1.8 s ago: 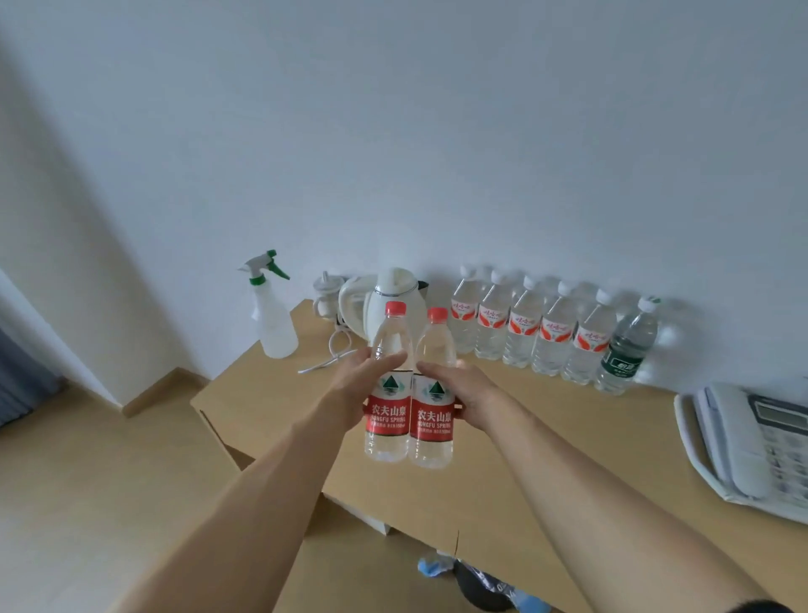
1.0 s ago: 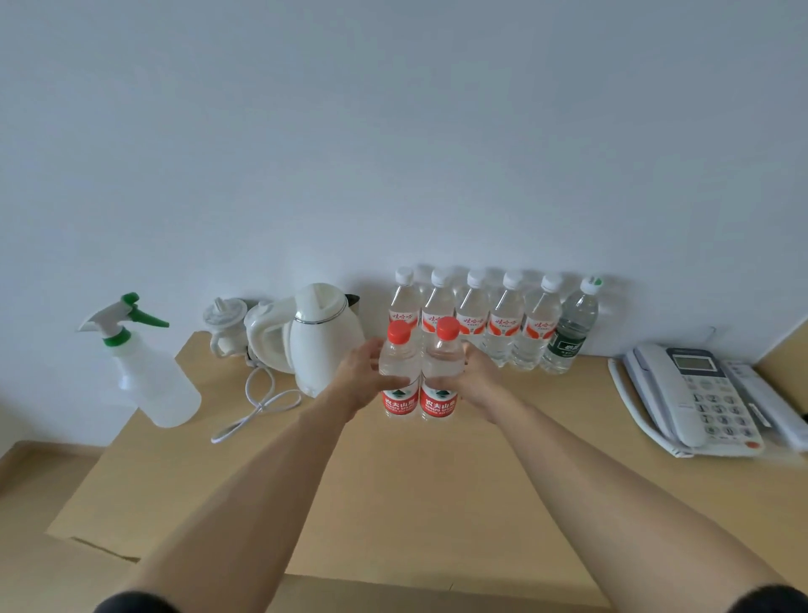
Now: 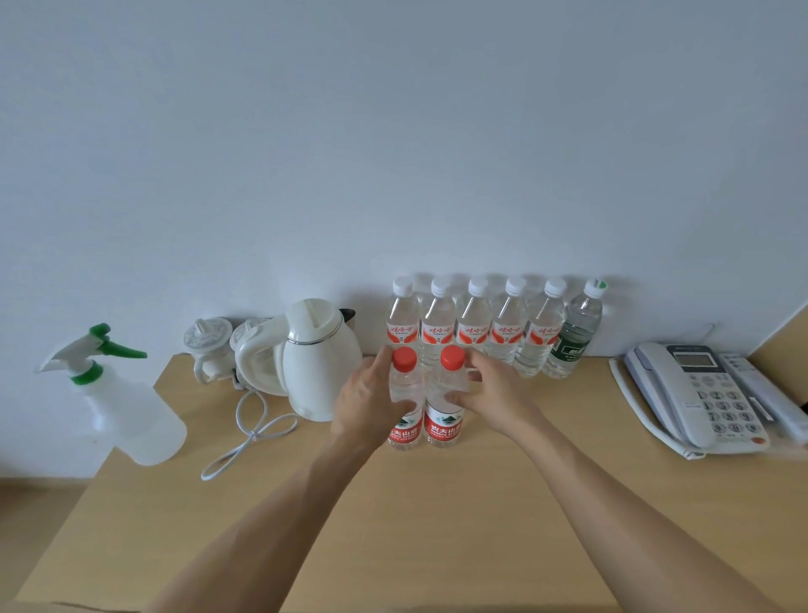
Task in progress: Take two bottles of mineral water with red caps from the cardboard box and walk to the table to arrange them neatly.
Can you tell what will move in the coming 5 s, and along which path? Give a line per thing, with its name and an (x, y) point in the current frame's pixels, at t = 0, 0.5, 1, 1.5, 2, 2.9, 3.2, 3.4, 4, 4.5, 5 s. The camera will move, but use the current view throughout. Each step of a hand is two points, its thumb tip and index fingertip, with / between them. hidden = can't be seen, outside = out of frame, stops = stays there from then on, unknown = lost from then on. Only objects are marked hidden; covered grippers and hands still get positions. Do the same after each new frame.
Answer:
red-capped water bottle: (404, 399) (415, 359) (416, 352) (412, 352) (405, 349) (410, 341) stops
red-capped water bottle: (447, 397) (448, 397) (452, 397) (448, 396) (451, 387) (442, 353) stops
left hand: (415, 404)/(399, 362) (410, 366)/(398, 326) (409, 357)/(399, 316) (413, 341)/(397, 319) (411, 341)/(395, 317) (410, 340)/(397, 314) (410, 340)/(396, 314) (408, 339)/(396, 311) (404, 339)/(391, 317) (406, 341)/(389, 318) (383, 326)/(382, 307)
right hand: (443, 395)/(448, 357) (450, 397)/(453, 361) (455, 396)/(459, 362) (445, 394)/(447, 358) (452, 384)/(461, 358) (434, 348)/(455, 331) (435, 348)/(454, 327) (438, 347)/(452, 326) (435, 348)/(448, 325) (440, 350)/(449, 327) (466, 340)/(464, 308)

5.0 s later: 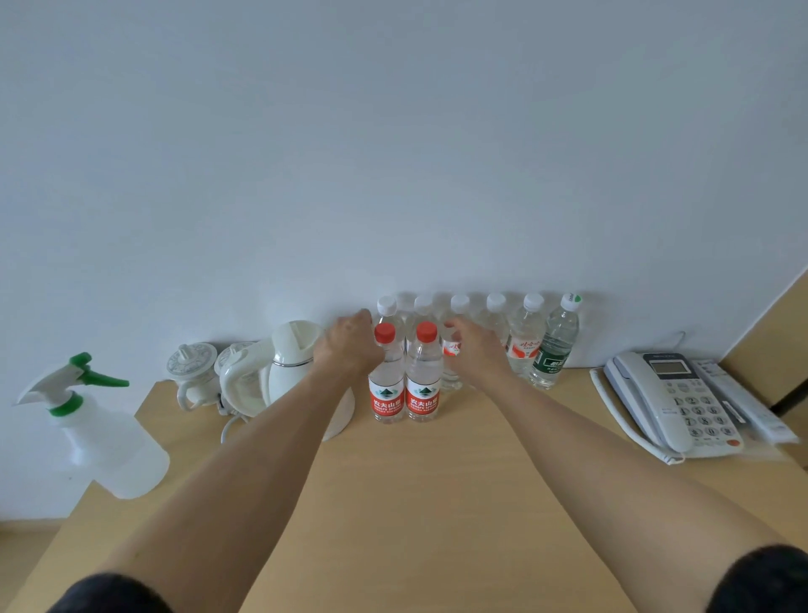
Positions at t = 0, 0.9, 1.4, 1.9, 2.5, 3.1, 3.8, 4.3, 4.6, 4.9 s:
left hand: (368, 346)/(367, 327) (589, 306)/(577, 289) outside outside outside outside unknown
right hand: (450, 356)/(447, 325) (632, 343)/(655, 335) outside unknown

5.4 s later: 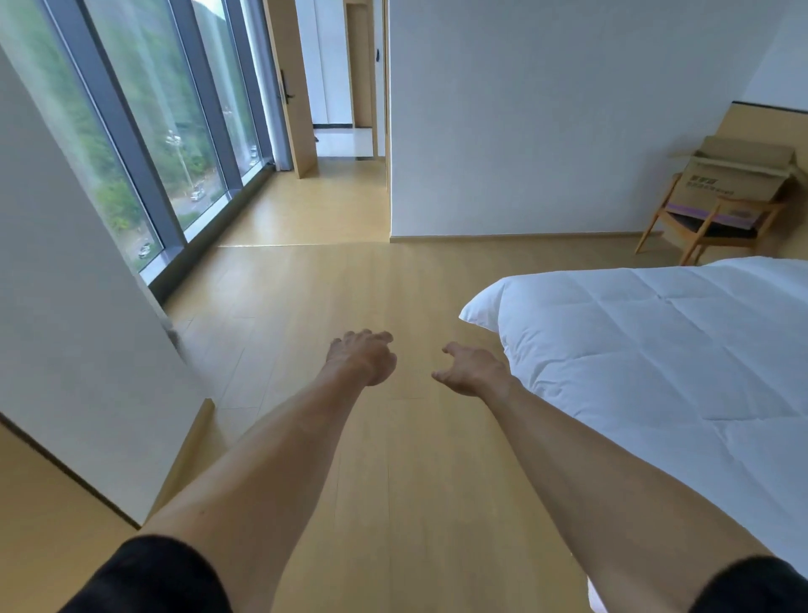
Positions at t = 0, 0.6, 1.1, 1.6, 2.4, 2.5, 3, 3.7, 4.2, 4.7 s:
left hand: (391, 351)/(386, 333) (413, 262)/(409, 256) (407, 217)/(409, 213) (407, 192)/(407, 191) (456, 167)/(457, 167) (462, 164)/(465, 164) (490, 158)/(495, 158) (560, 154)/(565, 155) (607, 165)/(613, 166) (658, 161)/(665, 161)
right hand: (434, 368)/(445, 347) (438, 280)/(451, 272) (427, 225)/(437, 218) (425, 202)/(434, 200) (466, 177)/(475, 179) (472, 175)/(481, 176) (496, 168)/(507, 169) (564, 165)/(576, 167) (608, 172)/(621, 175) (660, 162)/(673, 165)

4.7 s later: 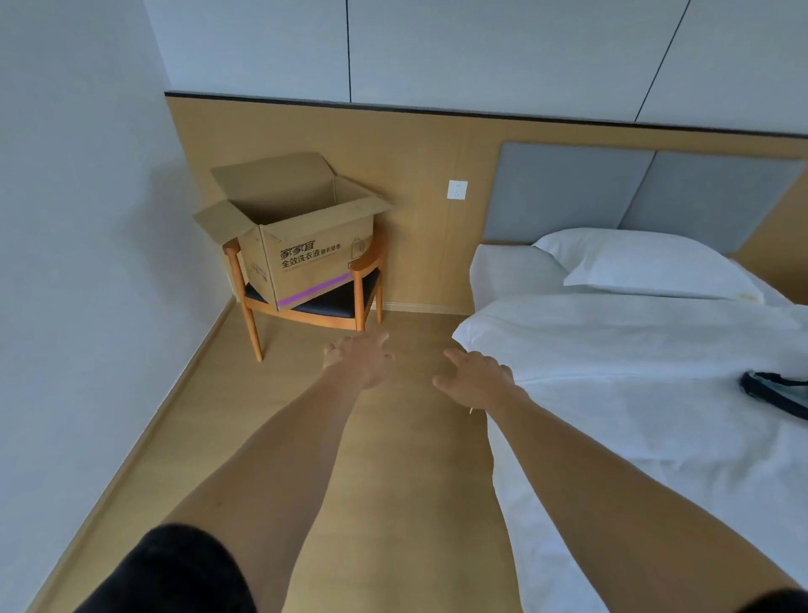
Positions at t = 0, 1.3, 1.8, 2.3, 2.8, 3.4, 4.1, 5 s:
red-capped water bottle: hidden hidden hidden (319, 236) (319, 236) (319, 236) (313, 245) (297, 197)
red-capped water bottle: hidden hidden hidden (330, 228) (330, 228) (330, 228) (325, 236) (311, 192)
left hand: (389, 355)/(384, 335) (350, 200)/(344, 198) (325, 174)/(320, 173) (295, 191)/(287, 190) (307, 218)/(297, 218) (320, 240)/(314, 241) (318, 249)/(311, 250) (295, 192)/(292, 201)
right hand: (439, 377)/(446, 352) (374, 205)/(378, 198) (347, 174)/(351, 167) (321, 189)/(321, 186) (325, 213)/(321, 214) (334, 231)/(325, 234) (327, 242)/(320, 243) (300, 184)/(302, 196)

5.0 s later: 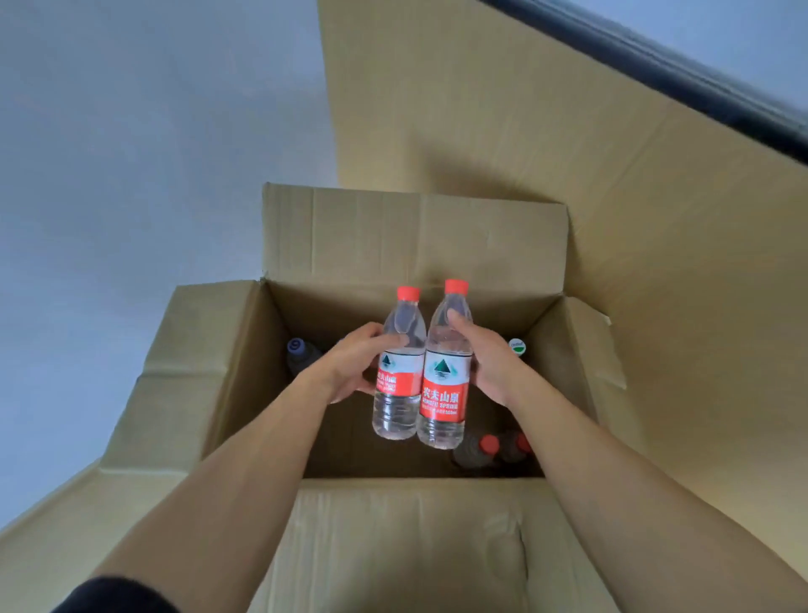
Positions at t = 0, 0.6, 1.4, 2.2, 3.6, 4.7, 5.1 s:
red-capped water bottle: (400, 367) (390, 346) (340, 399) outside hidden hidden hidden
red-capped water bottle: (447, 368) (446, 344) (402, 377) outside hidden hidden hidden
left hand: (409, 342)/(403, 339) (403, 316)/(392, 318) (324, 349)/(332, 360) outside unknown
right hand: (441, 319)/(435, 332) (423, 280)/(415, 307) (360, 333)/(355, 351) outside unknown

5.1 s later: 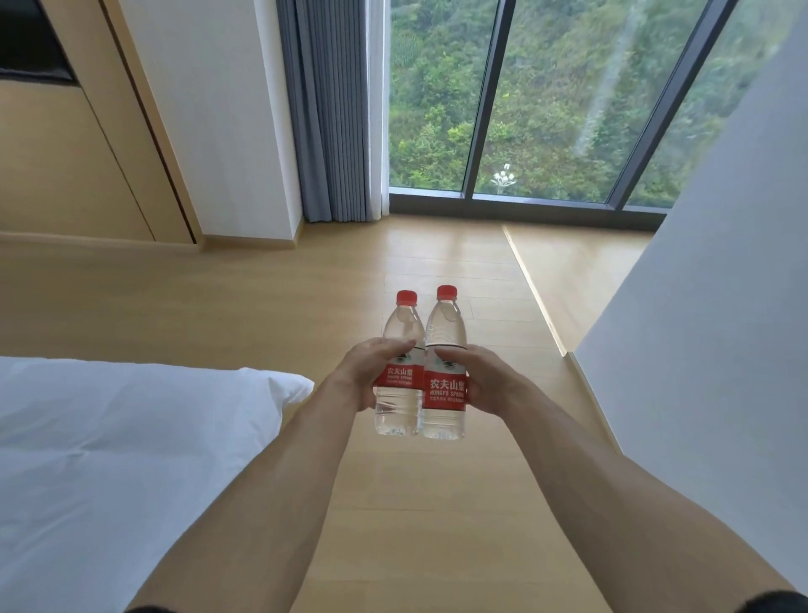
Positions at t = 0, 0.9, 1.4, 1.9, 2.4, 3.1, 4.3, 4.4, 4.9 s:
red-capped water bottle: (400, 367) (378, 250) (360, 219) (297, 181) (230, 174) (159, 154) outside outside outside
red-capped water bottle: (444, 365) (405, 244) (384, 214) (319, 177) (249, 166) (176, 146) outside outside outside
left hand: (420, 345)/(416, 355) (387, 230)/(388, 244) (368, 201)/(368, 214) (302, 165)/(304, 177) (233, 156)/(230, 169) (157, 139)/(152, 151) outside outside outside
right hand: (430, 354)/(423, 354) (396, 230)/(388, 244) (377, 201)/(371, 215) (310, 170)/(310, 178) (239, 159)/(240, 170) (166, 139)/(165, 150) outside outside outside

